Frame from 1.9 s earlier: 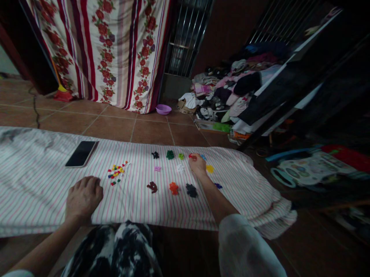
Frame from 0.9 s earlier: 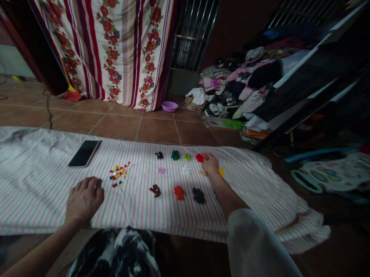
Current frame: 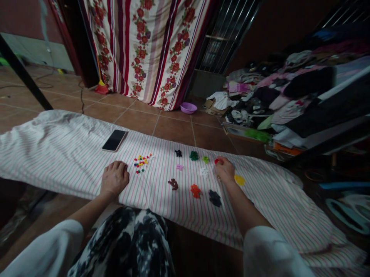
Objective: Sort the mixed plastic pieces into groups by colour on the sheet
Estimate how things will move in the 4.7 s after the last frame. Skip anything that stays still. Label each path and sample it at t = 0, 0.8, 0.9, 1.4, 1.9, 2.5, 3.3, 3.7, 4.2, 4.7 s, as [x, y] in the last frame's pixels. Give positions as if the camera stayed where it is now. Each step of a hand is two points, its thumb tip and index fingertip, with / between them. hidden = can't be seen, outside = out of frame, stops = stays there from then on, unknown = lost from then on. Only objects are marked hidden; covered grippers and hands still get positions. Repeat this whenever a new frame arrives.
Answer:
small red plastic piece: hidden hidden hidden [143, 161] [148, 160] [152, 158] [216, 160] [224, 161] [222, 162] hidden
right hand: [220, 163]/[216, 158] [146, 164]/[140, 162] [145, 164]/[140, 163] [145, 164]/[142, 163] [149, 159]/[149, 159] [153, 159]/[153, 158] [217, 161]/[213, 158] [226, 163]/[222, 159] [224, 162]/[219, 160] [222, 159]/[218, 156]

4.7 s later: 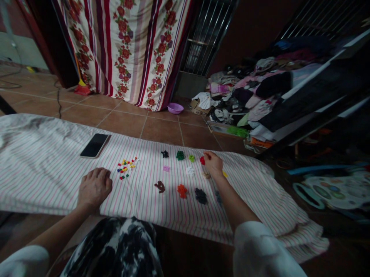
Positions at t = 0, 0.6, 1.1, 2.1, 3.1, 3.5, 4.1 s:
small white plastic piece: [139, 159] [139, 159] [137, 159] [141, 159] [189, 167] [192, 171] hidden
right hand: [206, 156]/[202, 154] [147, 170]/[140, 165] [141, 163]/[137, 159] [143, 163]/[139, 160] [191, 171]/[188, 163] [195, 173]/[191, 166] [168, 172]/[164, 167]

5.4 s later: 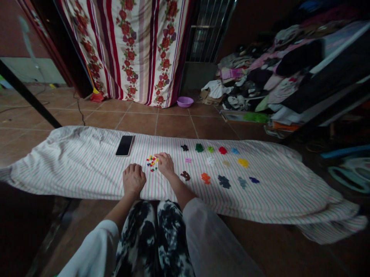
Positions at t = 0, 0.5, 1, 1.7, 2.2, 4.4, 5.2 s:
small white plastic piece: hidden [157, 159] [157, 160] [161, 155] hidden hidden [214, 161]
left hand: [141, 171]/[141, 169] [141, 171]/[141, 168] [141, 171]/[142, 168] [141, 171]/[142, 168] [146, 174]/[141, 166] [152, 185]/[145, 175] [152, 185]/[146, 174]

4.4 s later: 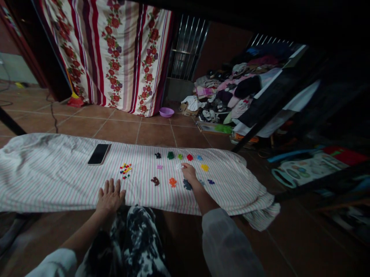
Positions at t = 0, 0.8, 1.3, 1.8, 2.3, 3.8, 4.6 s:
small white plastic piece: hidden hidden hidden hidden hidden [134, 171] [154, 166]

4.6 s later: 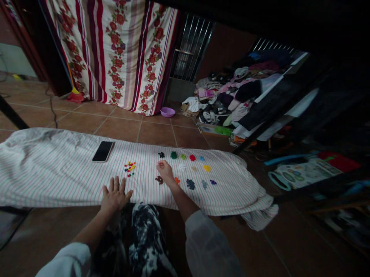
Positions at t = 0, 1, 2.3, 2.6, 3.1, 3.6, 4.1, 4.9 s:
small white plastic piece: [158, 165] [184, 165] hidden hidden hidden hidden hidden hidden
small white plastic piece: hidden hidden hidden hidden hidden [128, 165] [130, 167] [143, 168]
right hand: [157, 166]/[157, 165] [185, 167]/[181, 166] [152, 167]/[147, 167] [136, 171]/[131, 169] [131, 167]/[128, 166] [130, 166]/[127, 166] [131, 167]/[129, 166] [143, 169]/[142, 168]

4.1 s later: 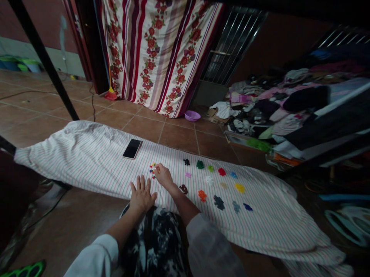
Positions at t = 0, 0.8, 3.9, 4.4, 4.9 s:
small white plastic piece: [155, 169] [169, 173] [214, 180] [210, 179] [210, 180]
right hand: [155, 170]/[154, 168] [169, 175]/[167, 173] [217, 184]/[212, 180] [212, 184]/[208, 178] [213, 185]/[210, 178]

